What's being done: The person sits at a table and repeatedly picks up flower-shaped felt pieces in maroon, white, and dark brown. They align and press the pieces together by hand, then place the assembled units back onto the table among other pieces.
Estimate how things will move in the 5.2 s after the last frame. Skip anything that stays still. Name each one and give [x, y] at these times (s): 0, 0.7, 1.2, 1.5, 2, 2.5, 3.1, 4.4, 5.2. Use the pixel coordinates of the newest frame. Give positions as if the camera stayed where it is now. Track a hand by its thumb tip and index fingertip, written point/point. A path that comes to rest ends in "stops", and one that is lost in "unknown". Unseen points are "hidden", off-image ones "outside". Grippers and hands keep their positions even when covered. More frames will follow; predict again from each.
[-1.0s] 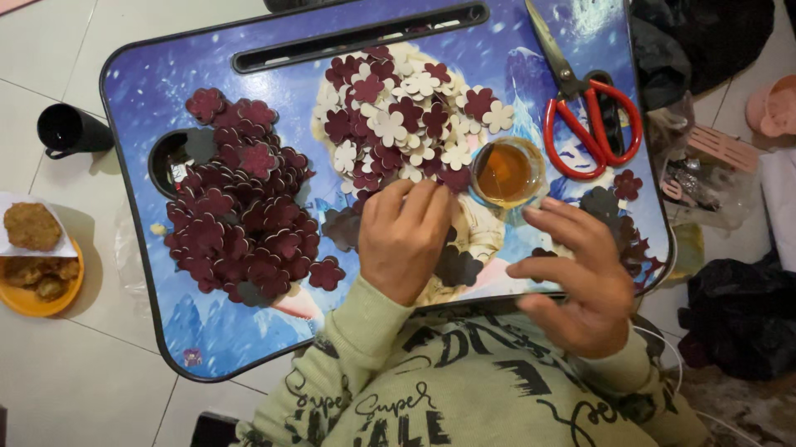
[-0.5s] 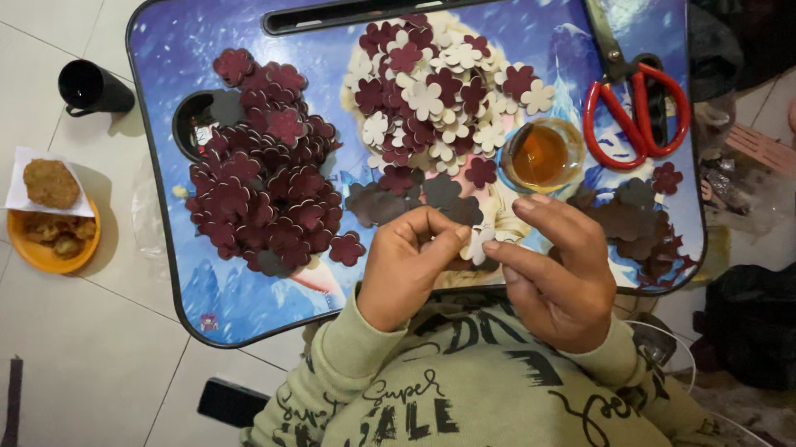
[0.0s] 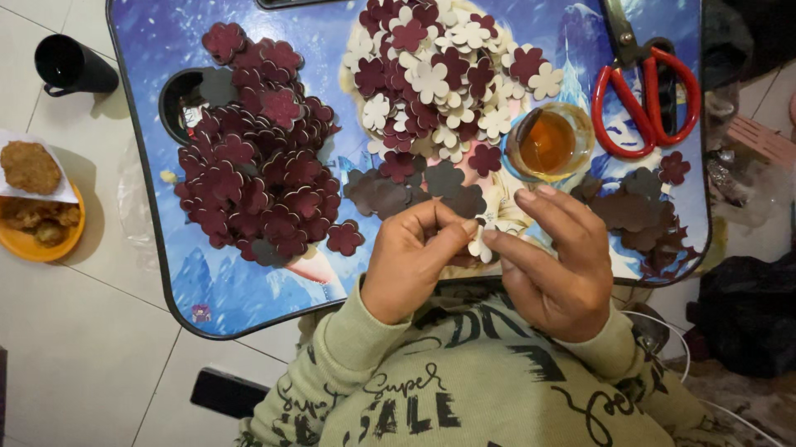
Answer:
maroon felt flower with white back: [483, 242] [478, 261] [530, 248] [540, 239] [538, 238] [512, 242] [494, 253] stops
dark brown felt flower: [489, 242] [489, 242] [489, 242] [496, 245] [506, 242] [479, 229] [482, 244] hidden hidden
left hand: [467, 226]/[467, 236] [460, 242]/[461, 248] [473, 251]/[466, 240] [493, 264]/[490, 235] [482, 252]/[485, 242] [451, 222]/[474, 216] [469, 239]/[487, 239] [461, 234]/[486, 244] [478, 250]/[490, 245]
right hand: [512, 254]/[494, 236] [516, 265]/[533, 244] [551, 260]/[587, 223] [559, 250]/[594, 211] [559, 247]/[592, 205] [538, 248]/[561, 193] [519, 257]/[531, 193] [507, 256]/[521, 190] [518, 265]/[532, 197]

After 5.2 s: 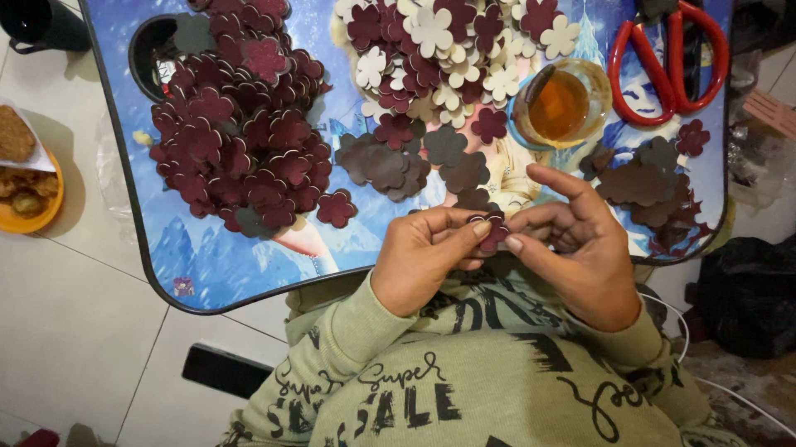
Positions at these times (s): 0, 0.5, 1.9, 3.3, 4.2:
maroon felt flower with white back: [491, 232] [491, 232] [508, 231] [504, 232] [250, 219]
left hand: [478, 226]/[490, 221] [477, 227]/[490, 224] [494, 245]/[473, 181] [491, 237]/[475, 175] [253, 214]/[189, 199]
right hand: [519, 242]/[536, 171] [511, 239]/[531, 168] [525, 226]/[540, 156] [501, 247]/[529, 152] [529, 206]/[616, 141]

